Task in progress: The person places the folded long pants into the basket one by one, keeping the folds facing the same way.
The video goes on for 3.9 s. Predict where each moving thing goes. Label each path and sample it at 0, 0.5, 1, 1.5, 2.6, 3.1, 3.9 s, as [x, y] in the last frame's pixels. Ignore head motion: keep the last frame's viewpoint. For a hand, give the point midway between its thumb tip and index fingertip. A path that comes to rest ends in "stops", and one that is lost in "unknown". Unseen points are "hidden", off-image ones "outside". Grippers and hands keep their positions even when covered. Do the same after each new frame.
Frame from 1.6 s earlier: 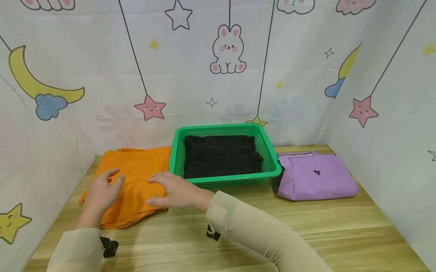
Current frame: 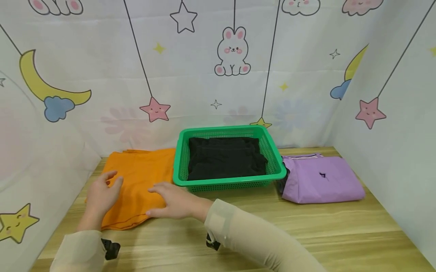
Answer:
left hand: [118, 173] [116, 173] [113, 174] [108, 175] [101, 178] [99, 179] [98, 185]
right hand: [144, 199] [144, 201] [144, 202] [146, 201] [155, 190] [156, 190] [159, 189]

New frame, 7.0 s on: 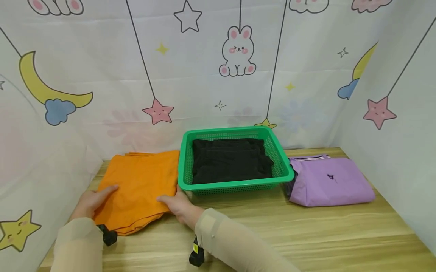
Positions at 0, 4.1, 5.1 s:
folded orange pants: [138, 190] [126, 198] [123, 198]
left hand: [105, 188] [92, 195] [89, 196]
right hand: [166, 188] [158, 188] [155, 187]

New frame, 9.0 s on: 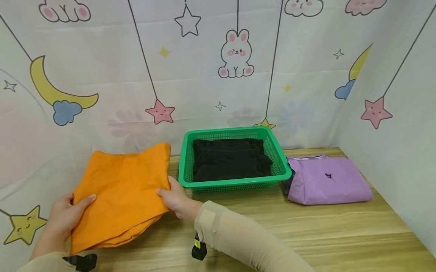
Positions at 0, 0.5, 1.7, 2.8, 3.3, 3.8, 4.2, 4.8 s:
folded orange pants: [123, 193] [122, 193] [122, 191] [121, 189] [121, 188] [121, 189] [121, 187] [122, 184]
right hand: [156, 182] [156, 181] [156, 179] [156, 176] [156, 176] [156, 176] [156, 175] [158, 172]

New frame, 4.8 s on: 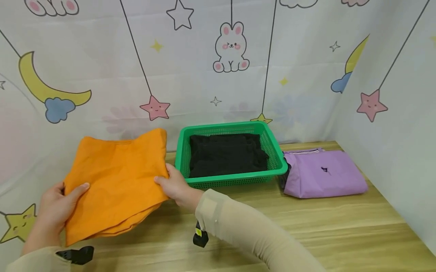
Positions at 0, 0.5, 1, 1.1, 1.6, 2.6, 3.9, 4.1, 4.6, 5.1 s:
folded orange pants: [118, 182] [118, 181] [119, 180] [120, 180] [121, 179] [123, 177] [126, 176] [127, 175] [130, 174] [132, 174]
left hand: [82, 182] [82, 182] [84, 180] [84, 180] [85, 179] [88, 177] [92, 176] [93, 175] [96, 174] [98, 174]
right hand: [154, 169] [153, 169] [155, 168] [155, 168] [156, 167] [158, 167] [163, 163] [164, 163] stops

